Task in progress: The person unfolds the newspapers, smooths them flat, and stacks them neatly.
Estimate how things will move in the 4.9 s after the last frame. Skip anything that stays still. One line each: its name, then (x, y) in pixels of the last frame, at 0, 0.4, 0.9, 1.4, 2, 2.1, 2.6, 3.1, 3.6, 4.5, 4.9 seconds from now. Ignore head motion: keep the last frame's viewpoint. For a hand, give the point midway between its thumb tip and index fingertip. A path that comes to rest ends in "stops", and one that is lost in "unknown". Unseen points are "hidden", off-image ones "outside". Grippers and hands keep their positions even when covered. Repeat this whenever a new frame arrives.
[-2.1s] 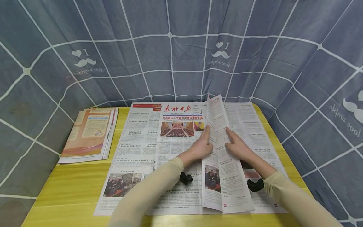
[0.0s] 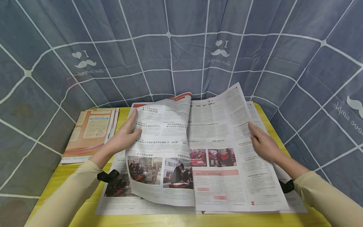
left hand: (137, 117) (126, 120) (119, 126) (117, 132) (119, 138) (119, 138) (119, 135) (118, 136) (122, 141) stops
right hand: (249, 128) (253, 130) (253, 134) (257, 137) (257, 141) (257, 140) (259, 141) (261, 141) (263, 141) stops

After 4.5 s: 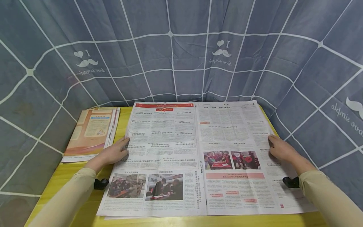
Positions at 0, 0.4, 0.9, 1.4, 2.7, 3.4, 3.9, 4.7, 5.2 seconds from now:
left hand: (127, 144) (128, 145) (128, 144) (128, 144) (123, 138) (114, 139) (100, 139) (80, 148) (75, 151)
right hand: (270, 141) (270, 140) (270, 141) (270, 141) (265, 135) (230, 134) (202, 137) (167, 144) (146, 150)

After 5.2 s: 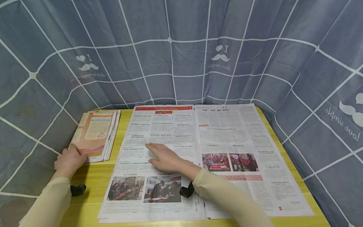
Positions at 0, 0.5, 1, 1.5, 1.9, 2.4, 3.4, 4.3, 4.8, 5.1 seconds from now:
newspaper with orange advert page: (95, 134) (95, 134) (95, 132) (94, 127) (102, 119) (140, 117) (174, 123) (194, 132) (196, 136) (195, 137)
left hand: (74, 153) (69, 147) (68, 149) (69, 136) (77, 128) (116, 125) (155, 130) (176, 138) (178, 140) (180, 142)
right hand: (145, 152) (140, 155) (142, 152) (144, 148) (147, 143) (159, 128) (192, 125) (211, 135) (212, 137) (212, 139)

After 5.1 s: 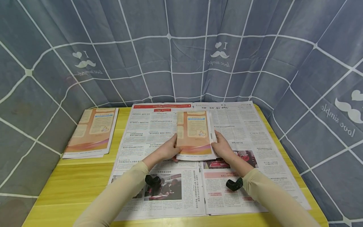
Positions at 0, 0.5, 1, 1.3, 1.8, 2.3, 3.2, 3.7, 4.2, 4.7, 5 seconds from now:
newspaper with orange advert page: (195, 135) (195, 136) (195, 136) (195, 136) (194, 136) (194, 136) (192, 134) (187, 132) (180, 131) (176, 134) (176, 134)
right hand: (212, 136) (211, 137) (214, 137) (214, 139) (211, 142) (209, 146) (203, 139) (187, 133) (167, 135) (177, 138) (203, 132)

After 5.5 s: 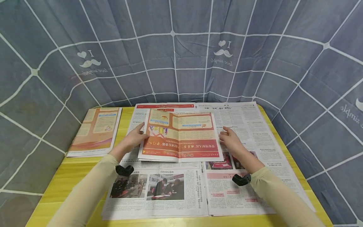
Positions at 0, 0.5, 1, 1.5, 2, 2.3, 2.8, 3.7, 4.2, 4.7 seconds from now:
newspaper with orange advert page: (180, 136) (181, 136) (184, 138) (188, 141) (189, 143) stops
left hand: (144, 128) (144, 131) (146, 132) (150, 135) (151, 138) (151, 138) (149, 137) (156, 144) (154, 149) (156, 144)
right hand: (220, 130) (219, 130) (218, 132) (224, 134) (225, 137) (225, 138) (225, 138) (222, 142) (223, 146) (224, 146)

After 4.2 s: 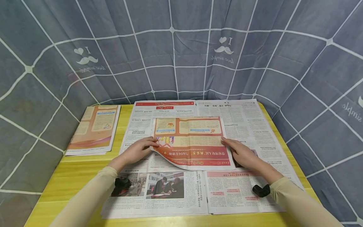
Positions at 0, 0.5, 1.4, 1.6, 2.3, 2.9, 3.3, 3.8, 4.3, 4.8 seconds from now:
newspaper with orange advert page: (190, 143) (190, 143) (191, 139) (191, 137) (193, 139) (193, 138) (192, 137) (192, 136) (192, 146) (195, 156)
left hand: (154, 148) (155, 143) (147, 117) (144, 111) (147, 108) (154, 121) (153, 120) (154, 118) (153, 114) (155, 115)
right hand: (223, 144) (225, 144) (231, 119) (233, 116) (230, 114) (229, 108) (226, 113) (223, 124) stops

